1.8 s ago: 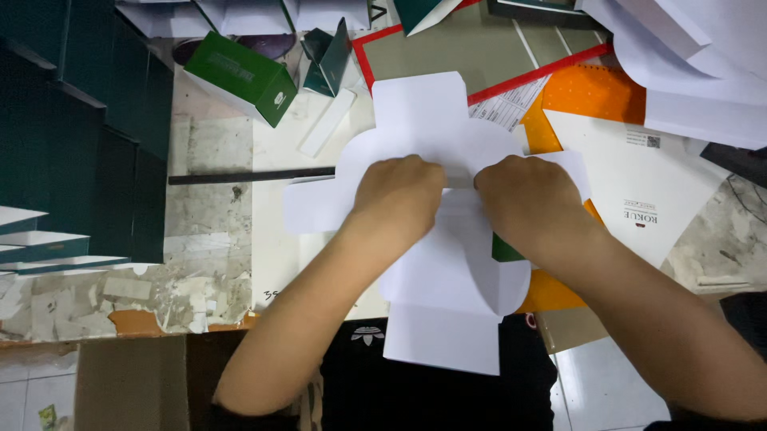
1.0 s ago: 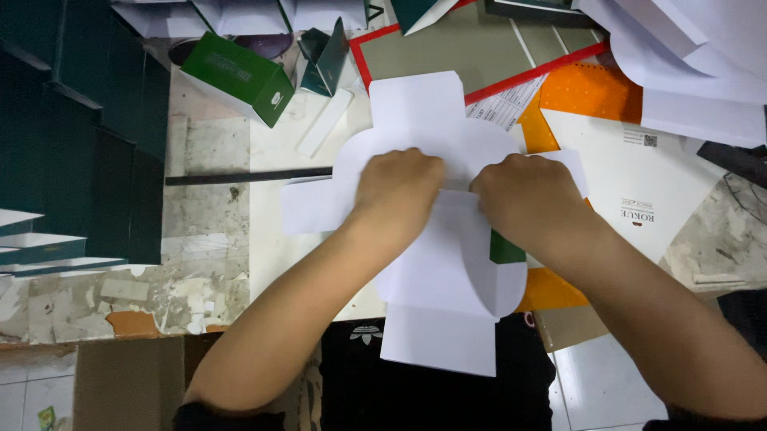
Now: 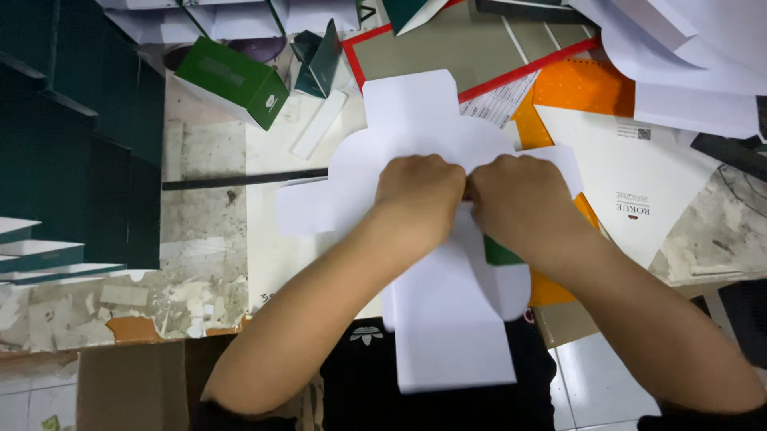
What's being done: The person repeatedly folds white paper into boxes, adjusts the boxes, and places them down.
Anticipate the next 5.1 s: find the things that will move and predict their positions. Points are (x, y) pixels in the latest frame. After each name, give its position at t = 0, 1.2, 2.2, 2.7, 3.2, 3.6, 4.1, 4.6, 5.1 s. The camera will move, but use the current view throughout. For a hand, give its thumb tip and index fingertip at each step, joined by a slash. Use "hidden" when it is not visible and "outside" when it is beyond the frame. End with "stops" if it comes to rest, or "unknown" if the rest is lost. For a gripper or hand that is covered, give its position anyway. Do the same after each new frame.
white and green paper box: (448, 257) (438, 202) (444, 234) (444, 241) (449, 240) (446, 240) (446, 243) (445, 234) (456, 194)
left hand: (426, 197)/(439, 205) (376, 221)/(380, 198) (409, 290)/(378, 180) (401, 308)/(392, 229) (401, 225)/(415, 220) (393, 216)/(410, 218) (404, 215)/(417, 217) (389, 214)/(398, 214) (420, 223)/(411, 143)
right hand: (492, 200)/(496, 206) (500, 231)/(507, 211) (484, 211)/(497, 209) (487, 252)/(492, 220) (492, 226)/(492, 222) (496, 219)/(493, 223) (496, 215)/(493, 219) (480, 185)/(464, 185) (459, 195)/(500, 128)

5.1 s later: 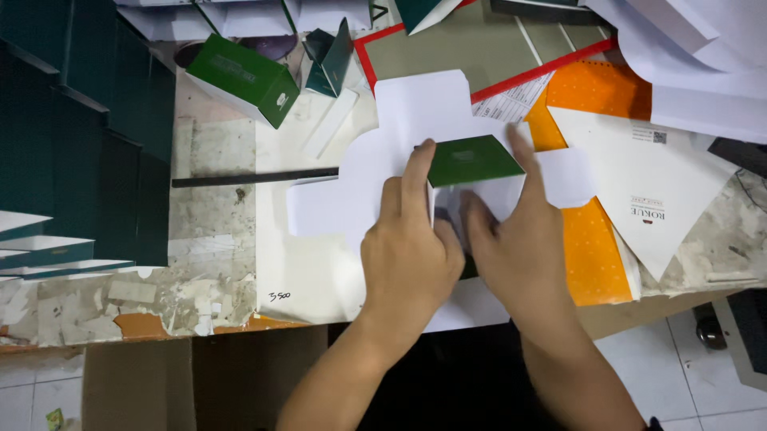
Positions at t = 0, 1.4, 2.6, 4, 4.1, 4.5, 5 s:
white and green paper box: (470, 198) (460, 276) (468, 284) (462, 265) (465, 265) (383, 182) (470, 237)
left hand: (433, 226)/(426, 145) (407, 212)/(440, 171) (437, 235)/(446, 210) (417, 251)/(432, 195) (442, 260)/(461, 168) (349, 221)/(342, 219) (448, 263)/(449, 194)
right hand: (473, 198)/(516, 131) (487, 277)/(481, 216) (471, 244)/(467, 204) (494, 223)/(475, 206) (493, 218)/(473, 195) (476, 264)/(512, 179) (491, 234)/(540, 142)

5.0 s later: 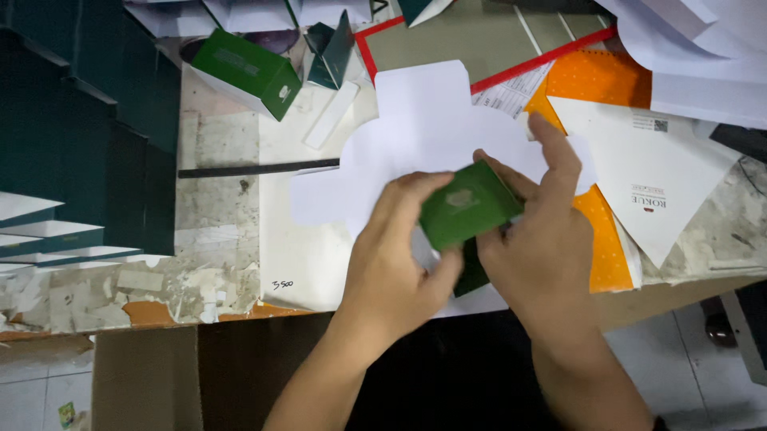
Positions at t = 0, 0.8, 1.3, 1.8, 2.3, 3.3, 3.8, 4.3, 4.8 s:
white and green paper box: (467, 218) (458, 258) (459, 263) (460, 264) (466, 217) (436, 307) (401, 305) (149, 396) hidden
white and green flat box blank: (436, 165) (436, 165) (436, 165) (436, 165) (436, 165) (436, 165) (436, 165) (436, 165) (436, 191)
left hand: (446, 244)/(446, 174) (414, 220)/(435, 187) (418, 221)/(448, 145) (410, 225)/(451, 158) (466, 210)/(393, 136) (429, 238)/(461, 199) (369, 268)/(404, 234) (203, 373)/(107, 350) (399, 300)/(421, 265)
right hand: (489, 217)/(537, 123) (480, 221)/(472, 185) (457, 227)/(466, 186) (476, 226)/(464, 191) (491, 198)/(523, 140) (440, 239)/(424, 208) (444, 304)/(411, 292) (483, 317)/(461, 260) (480, 298)/(466, 266)

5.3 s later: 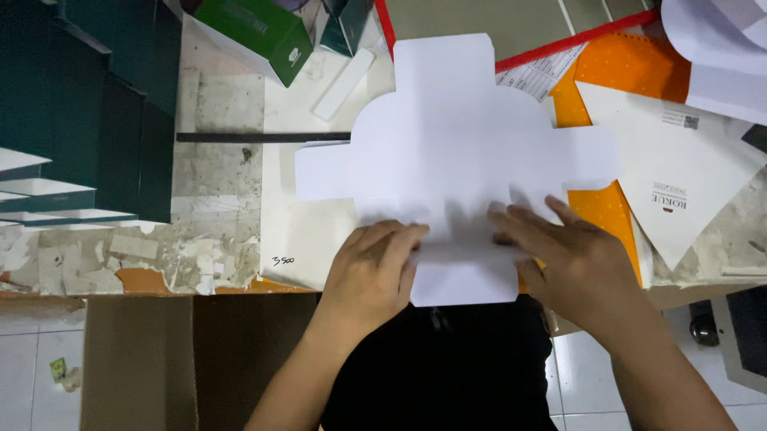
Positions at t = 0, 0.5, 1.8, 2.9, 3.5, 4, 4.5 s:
white and green flat box blank: (455, 165) (458, 152) (451, 119) (448, 123) (452, 128) (421, 183) (451, 161)
left hand: (406, 258)/(422, 231) (425, 242)/(441, 212) (416, 170)/(427, 131) (431, 213)/(394, 143) (422, 211)/(391, 137) (323, 228)/(249, 160) (429, 234)/(442, 239)
right hand: (526, 242)/(496, 216) (465, 252)/(479, 196) (482, 167)/(482, 115) (502, 183)/(498, 141) (504, 172)/(506, 145) (568, 177)/(539, 219) (502, 246)/(475, 242)

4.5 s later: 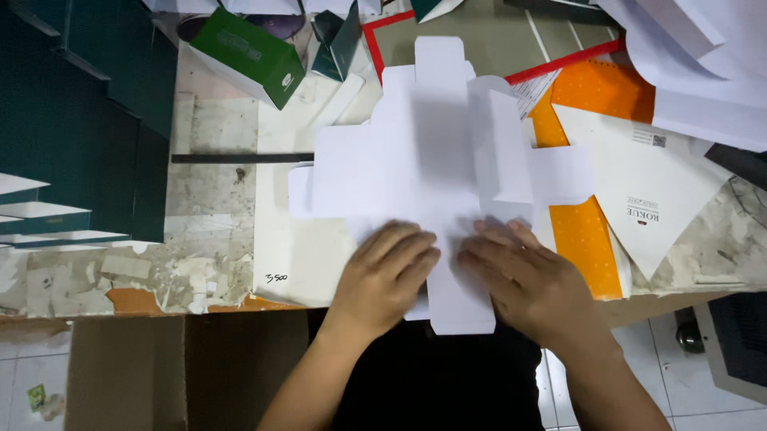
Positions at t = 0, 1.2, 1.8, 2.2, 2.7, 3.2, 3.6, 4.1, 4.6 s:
white and green flat box blank: (437, 180) (443, 164) (442, 153) (446, 152) (445, 150) (453, 155) (429, 191) (447, 181) (449, 186)
left hand: (420, 248)/(432, 252) (439, 268)/(446, 235) (426, 205)/(444, 155) (423, 197)/(433, 156) (486, 255)/(464, 178) (495, 269)/(461, 170) (296, 232)/(227, 171) (435, 253)/(438, 256) (403, 262)/(424, 265)
right hand: (489, 257)/(463, 255) (462, 260)/(462, 215) (479, 208)/(478, 160) (454, 205)/(447, 166) (462, 213)/(464, 176) (463, 209)/(465, 170) (535, 223)/(525, 234) (487, 255)/(467, 251) (492, 264)/(486, 255)

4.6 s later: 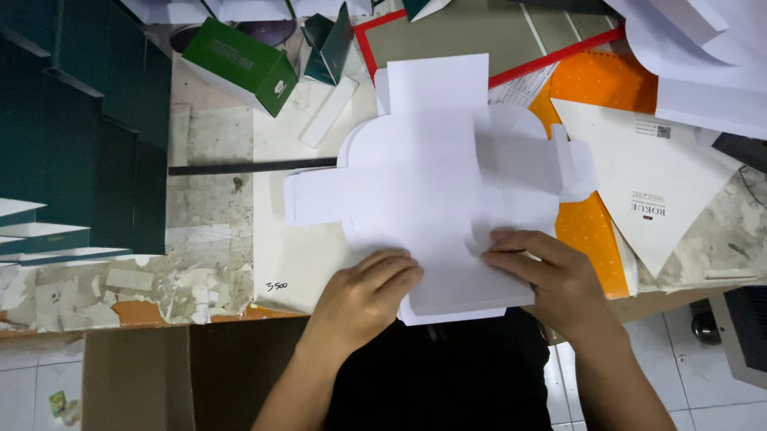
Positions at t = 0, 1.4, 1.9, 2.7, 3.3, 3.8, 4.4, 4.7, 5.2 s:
white and green flat box blank: (443, 192) (443, 178) (440, 161) (444, 166) (443, 162) (441, 160) (419, 177) (420, 191) (437, 175)
left hand: (400, 270)/(421, 272) (426, 217)/(440, 209) (414, 195)/(415, 152) (487, 218)/(449, 154) (412, 194)/(413, 153) (415, 194)/(418, 159) (262, 232)/(206, 165) (401, 272)/(407, 263) (421, 295)/(446, 272)
right hand: (490, 269)/(484, 260) (489, 235)/(483, 219) (481, 178)/(478, 139) (481, 200)/(480, 167) (473, 197)/(472, 163) (494, 203)/(486, 167) (500, 198)/(488, 191) (506, 210)/(478, 194) (476, 284)/(465, 273)

